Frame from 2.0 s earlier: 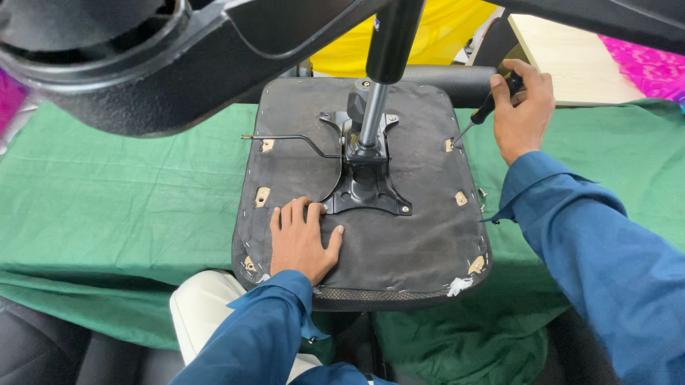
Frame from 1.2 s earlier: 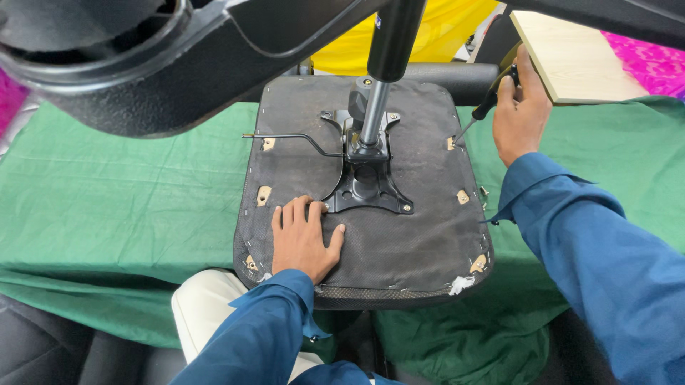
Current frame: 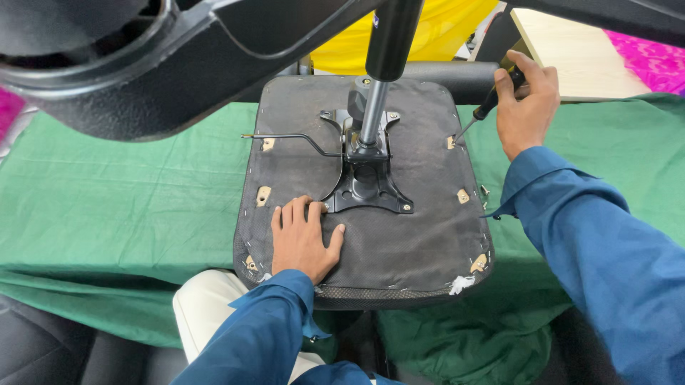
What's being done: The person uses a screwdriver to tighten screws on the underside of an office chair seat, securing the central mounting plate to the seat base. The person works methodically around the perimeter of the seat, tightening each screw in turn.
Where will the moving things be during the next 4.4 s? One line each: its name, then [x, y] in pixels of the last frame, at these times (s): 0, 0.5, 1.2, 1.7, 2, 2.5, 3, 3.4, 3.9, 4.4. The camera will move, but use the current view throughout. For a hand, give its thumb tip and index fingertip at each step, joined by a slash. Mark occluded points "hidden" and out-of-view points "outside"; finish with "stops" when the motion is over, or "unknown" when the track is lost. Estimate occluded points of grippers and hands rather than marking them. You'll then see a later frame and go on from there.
black-handled screwdriver: [489, 103] [489, 103] [491, 103] [490, 102] [486, 100] [485, 101] [485, 99] [485, 104] [492, 112] [428, 193]
right hand: [500, 80]/[512, 59] [498, 77]/[508, 59] [511, 72]/[520, 49] [504, 73]/[518, 49] [496, 77]/[510, 48] [497, 80]/[517, 40] [497, 75]/[514, 41] [499, 80]/[512, 48] [497, 91]/[517, 75] [423, 219]/[438, 212]

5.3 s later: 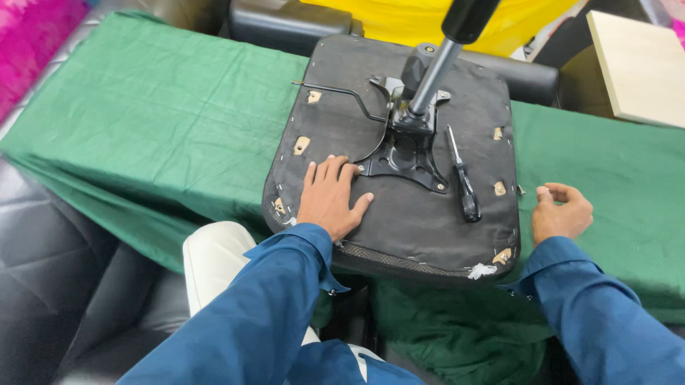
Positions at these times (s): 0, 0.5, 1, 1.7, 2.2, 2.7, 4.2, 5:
black-handled screwdriver: [462, 178] [462, 178] [462, 178] [462, 178] [462, 178] [462, 178] [533, 232] [370, 215]
upturned black office chair: [402, 153] [402, 153] [399, 158] [370, 183] [337, 199] [302, 217] stops
small metal screw: [549, 192] [450, 154] [330, 218] [316, 207] [312, 207] [295, 214] stops
left hand: [371, 198]/[357, 169] [337, 210]/[328, 172] [279, 196]/[257, 183] [293, 201]/[287, 189] [294, 194]/[294, 181] [295, 194]/[292, 185] [298, 223]/[295, 213] [295, 224]/[292, 215]
right hand: [540, 186]/[544, 184] [446, 163]/[451, 155] [337, 227]/[331, 218] [314, 215]/[317, 205] [312, 211]/[317, 197] [296, 220]/[300, 209] [572, 243]/[587, 244] [380, 188]/[426, 181]

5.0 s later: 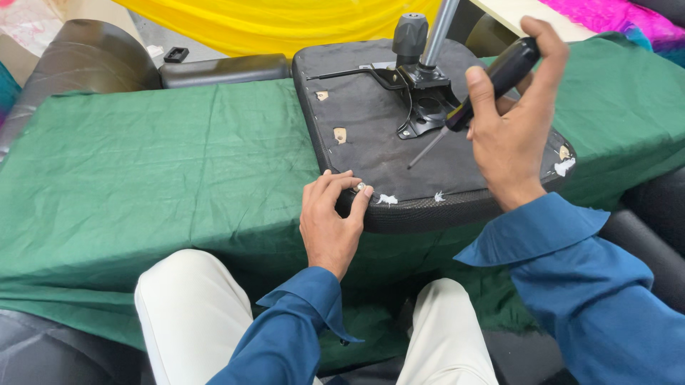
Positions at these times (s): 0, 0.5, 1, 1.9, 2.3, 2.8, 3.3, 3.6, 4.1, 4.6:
black-handled screwdriver: [474, 104] [420, 113] [403, 119] [395, 120] [389, 115] [387, 110] [383, 103] [383, 104] [383, 106] [381, 110]
left hand: [367, 191]/[357, 186] [367, 193]/[359, 188] [366, 192]/[357, 187] [364, 193]/[357, 183] [364, 193]/[355, 180] [365, 196]/[355, 181] [364, 197]/[354, 183] [365, 197]/[356, 180] [375, 205]/[358, 179] [376, 206]/[358, 179]
right hand: [470, 77]/[527, 30] [420, 81]/[463, 36] [396, 90]/[434, 46] [381, 99]/[412, 38] [387, 84]/[407, 40] [394, 69]/[406, 21] [397, 56]/[392, 23] [372, 60]/[386, 31] [384, 61]/[387, 22] [389, 69]/[394, 23]

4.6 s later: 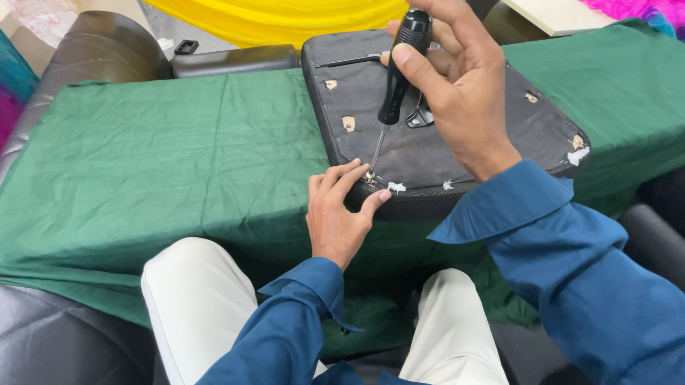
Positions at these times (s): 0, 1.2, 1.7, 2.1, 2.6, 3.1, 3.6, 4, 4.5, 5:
black-handled screwdriver: [395, 94] [405, 100] [400, 98] [404, 100] stops
right hand: [403, 53]/[409, 6] [408, 47]/[416, 26] [421, 52]/[420, 20] [439, 47]/[422, 22] [426, 41]/[419, 35] [405, 55]/[415, 35] [415, 50]/[422, 29] [437, 52]/[425, 28] [443, 56]/[431, 26] [445, 46]/[429, 24]

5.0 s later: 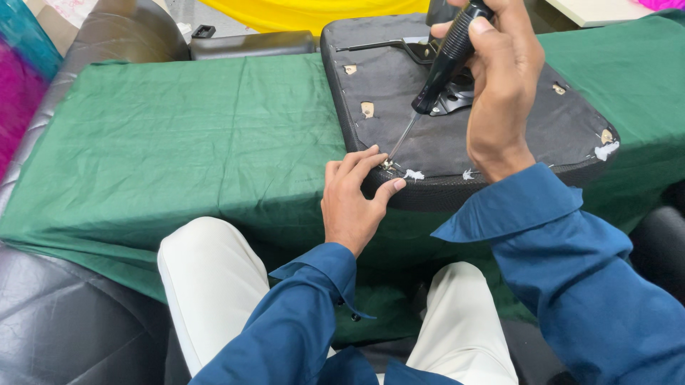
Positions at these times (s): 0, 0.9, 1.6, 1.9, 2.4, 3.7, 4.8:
right hand: [479, 25]/[463, 2] [449, 28]/[460, 2] [463, 31]/[460, 2] [455, 34]/outside [458, 38]/outside [451, 37]/[461, 9] [453, 36]/outside

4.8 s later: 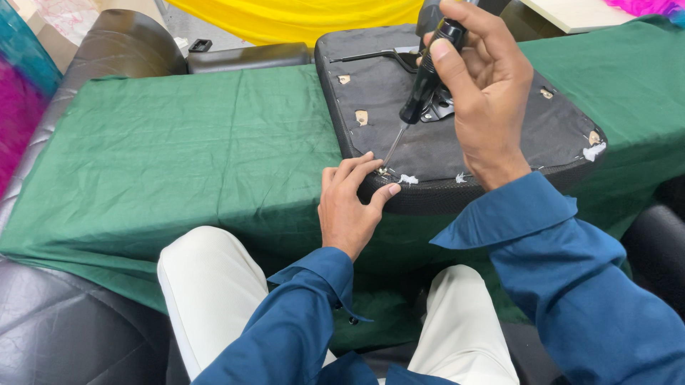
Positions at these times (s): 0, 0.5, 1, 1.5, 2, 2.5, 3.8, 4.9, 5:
right hand: [437, 47]/[445, 11] [455, 45]/[447, 5] [464, 42]/[455, 1] [451, 36]/[445, 12] [444, 35]/[442, 14] [432, 41]/[439, 29] [452, 36]/[441, 14] [446, 35]/[443, 25] [457, 36]/[446, 22]

